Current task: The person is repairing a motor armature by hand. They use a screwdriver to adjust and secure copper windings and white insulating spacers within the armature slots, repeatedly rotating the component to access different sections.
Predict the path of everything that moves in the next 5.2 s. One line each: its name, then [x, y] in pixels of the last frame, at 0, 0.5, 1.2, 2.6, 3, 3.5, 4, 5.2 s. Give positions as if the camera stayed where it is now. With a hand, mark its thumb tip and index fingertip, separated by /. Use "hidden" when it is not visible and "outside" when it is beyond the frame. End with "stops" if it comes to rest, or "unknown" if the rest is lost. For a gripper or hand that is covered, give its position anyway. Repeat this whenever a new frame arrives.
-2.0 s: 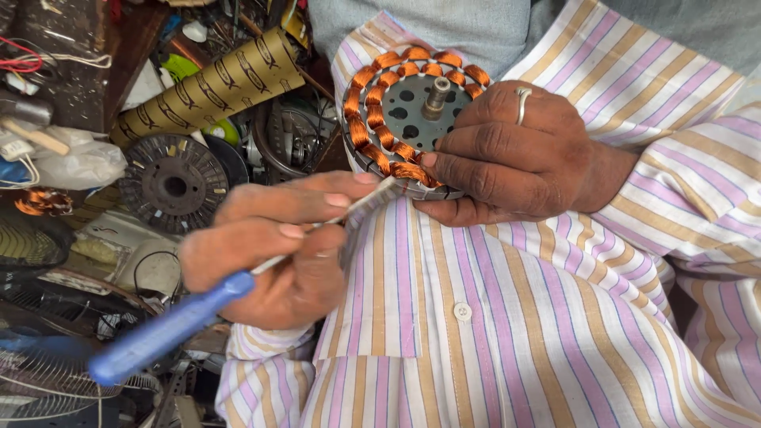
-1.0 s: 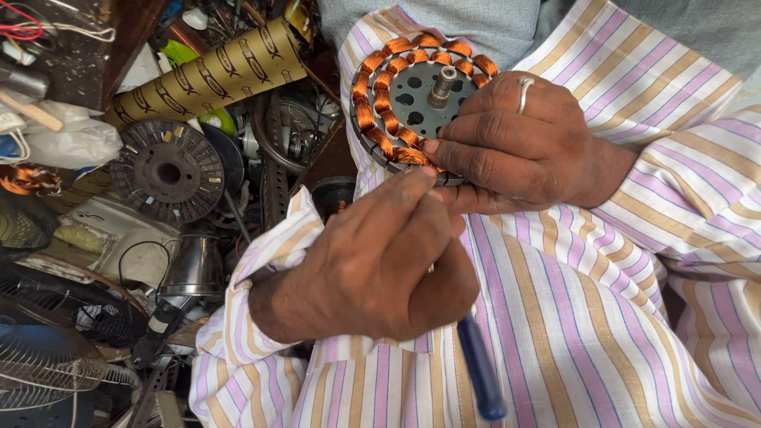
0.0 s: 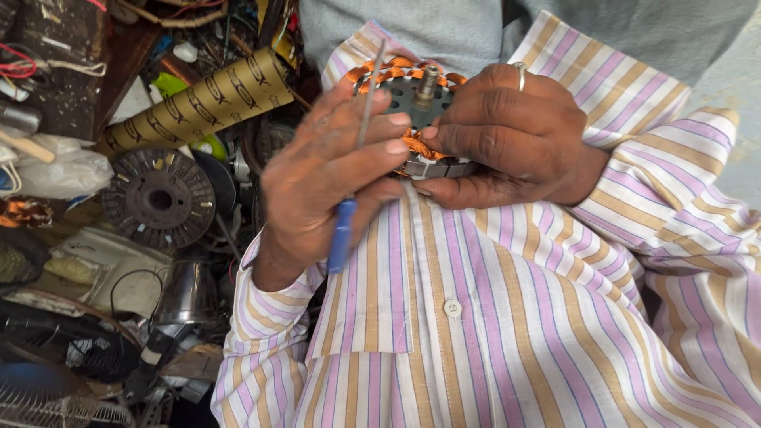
motor armature with copper windings: [413, 119] [427, 108] [429, 116] [455, 74] [441, 67] [432, 274] [454, 116] [499, 118]
blue-handled screwdriver: [354, 172] [364, 144] [362, 163] hidden [303, 75] [436, 62] hidden [450, 148]
left hand: [410, 189]/[400, 153] [423, 169]/[408, 135] [415, 157]/[398, 146] [453, 163]/[442, 164] [321, 12]/[309, 7] [486, 57]/[492, 37] outside [491, 160]/[477, 150]
right hand: [418, 188]/[434, 135] [430, 173]/[447, 113] [446, 147]/[457, 110] [459, 102]/[482, 56] [488, 97]/[530, 8] [456, 283]/[465, 256] [446, 131]/[464, 69] [483, 142]/[472, 99]

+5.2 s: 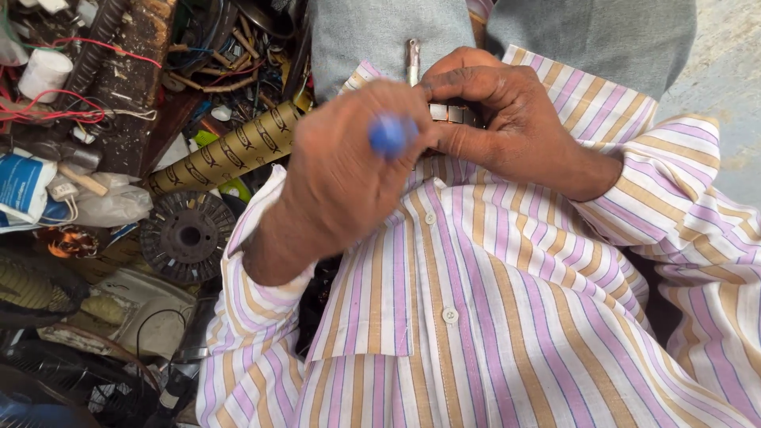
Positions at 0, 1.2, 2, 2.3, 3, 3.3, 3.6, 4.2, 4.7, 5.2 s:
motor armature with copper windings: [440, 114] [403, 116] [400, 117] [397, 117] [408, 112] [410, 111] [405, 112] [394, 113] stops
blue-handled screwdriver: [392, 133] [411, 224] [280, 161] [279, 151] [289, 159] [298, 164] [305, 158] [286, 158] [284, 172] [295, 160]
left hand: [426, 139]/[416, 134] [422, 182]/[408, 170] [336, 138]/[309, 130] [334, 128]/[307, 126] [342, 135]/[311, 128] [353, 143]/[322, 132] [357, 148]/[337, 137] [344, 139]/[319, 131] [339, 161]/[328, 147] [354, 142]/[326, 130]
right hand: [430, 136]/[416, 101] [414, 123]/[405, 97] [422, 120]/[410, 92] [421, 119]/[408, 91] [426, 119]/[414, 88] [428, 119]/[415, 88] [428, 122]/[416, 91] stops

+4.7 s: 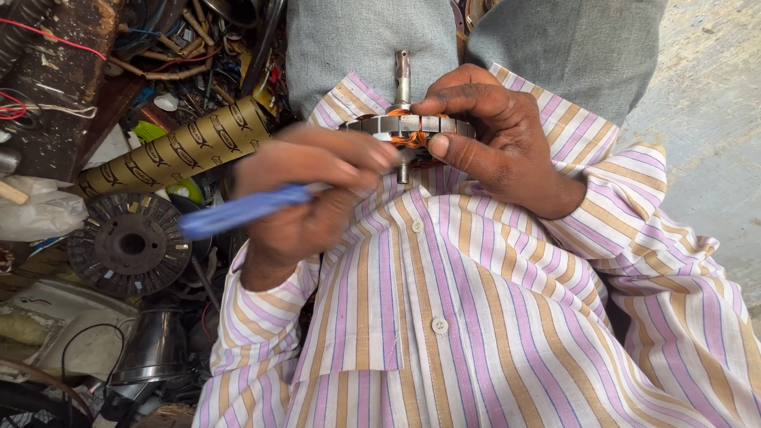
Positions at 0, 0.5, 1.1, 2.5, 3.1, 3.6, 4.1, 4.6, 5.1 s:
motor armature with copper windings: [404, 133] [405, 134] [403, 133] [405, 129] [407, 128] [410, 116] stops
blue-handled screwdriver: [303, 193] [314, 179] [449, 235] hidden hidden hidden hidden hidden hidden
small white insulating spacer: hidden hidden hidden [406, 157] [405, 157] [408, 138] [412, 119] stops
left hand: [361, 182]/[351, 168] [376, 163]/[349, 150] [423, 226]/[412, 221] [395, 162]/[397, 153] [400, 163]/[399, 153] [428, 176]/[430, 166] [411, 135]/[410, 118] [415, 142]/[411, 135] [420, 143]/[415, 128]
right hand: [436, 146]/[426, 115] [433, 145]/[423, 114] [437, 143]/[428, 115] [420, 150]/[416, 116] [425, 148]/[423, 116] [430, 141]/[426, 105] stops

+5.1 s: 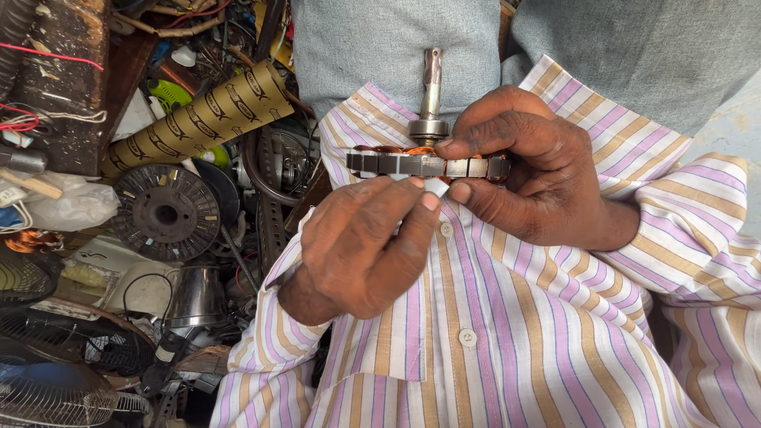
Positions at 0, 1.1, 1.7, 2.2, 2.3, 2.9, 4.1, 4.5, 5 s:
motor armature with copper windings: [427, 164] [435, 179] [429, 184] [433, 188] [429, 215] [418, 184] [402, 170] [427, 205] [452, 190]
blue-handled screwdriver: hidden hidden hidden hidden hidden [199, 149] [349, 348] [320, 337] [427, 126]
small white insulating spacer: [435, 187] [450, 249] hidden hidden hidden hidden hidden hidden hidden
left hand: [439, 209]/[434, 199] [436, 242]/[433, 243] outside [425, 238]/[430, 227] [414, 255]/[413, 250] [235, 201]/[238, 186] [414, 264]/[413, 260] [393, 269]/[386, 277] [412, 194]/[401, 191]
right hand: [459, 197]/[454, 157] [467, 204]/[458, 171] [470, 202]/[466, 174] [438, 222]/[422, 173] [436, 239]/[422, 197] [430, 216]/[432, 197] [427, 215]/[427, 198] [425, 242]/[420, 199] [442, 215]/[445, 177]

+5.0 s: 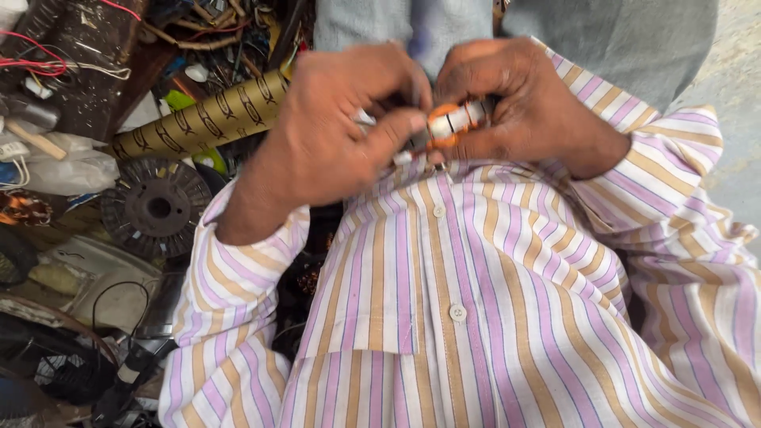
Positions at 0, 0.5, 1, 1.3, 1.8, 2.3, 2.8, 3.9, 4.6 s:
motor armature with copper windings: [442, 124] [462, 114] [470, 112] [475, 110] [473, 152] [466, 142] [452, 138] [461, 158] [490, 132]
blue-handled screwdriver: [421, 48] [382, 224] [448, 196] [456, 194] [488, 85] [536, 40] [549, 25] [483, 80] [362, 137]
left hand: [408, 117]/[399, 110] [449, 176]/[447, 169] [477, 164]/[492, 149] [498, 167]/[511, 151] [483, 122]/[498, 119] [474, 96]/[470, 78] [501, 91]/[505, 71] [487, 113]/[498, 110] [424, 93]/[422, 76]
right hand: [434, 161]/[436, 124] [491, 142]/[447, 117] unknown

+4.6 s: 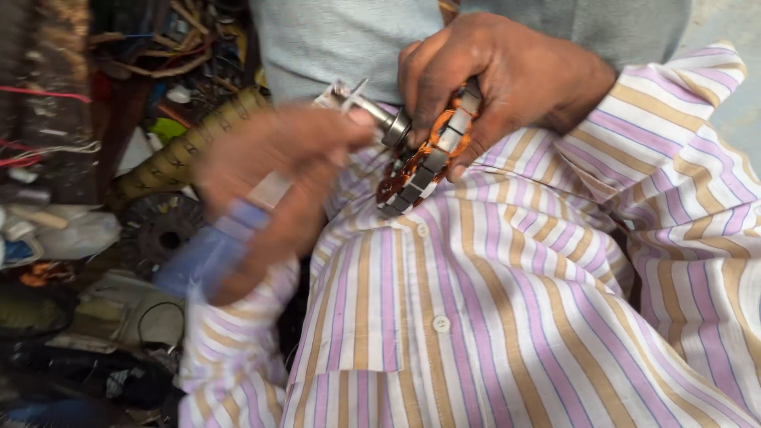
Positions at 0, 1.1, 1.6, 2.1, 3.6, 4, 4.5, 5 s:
motor armature with copper windings: [430, 149] [393, 121] [401, 115] [402, 119] [413, 84] [415, 88] [414, 79] [415, 85]
blue-handled screwdriver: [264, 200] [295, 226] [333, 223] [389, 246] [411, 217] [358, 193] [418, 187] [402, 226]
left hand: [329, 136]/[319, 122] [390, 182]/[356, 158] [425, 172]/[393, 140] [432, 171]/[424, 153] [448, 146]/[435, 134] [439, 129]/[419, 117] [439, 137]/[421, 146] [444, 141]/[447, 128]
right hand: [461, 176]/[428, 139] [421, 160]/[405, 110] [432, 152]/[416, 102] [431, 159]/[417, 105] [440, 126]/[433, 68] [439, 130]/[431, 69] [441, 121]/[436, 61] [441, 127]/[436, 69]

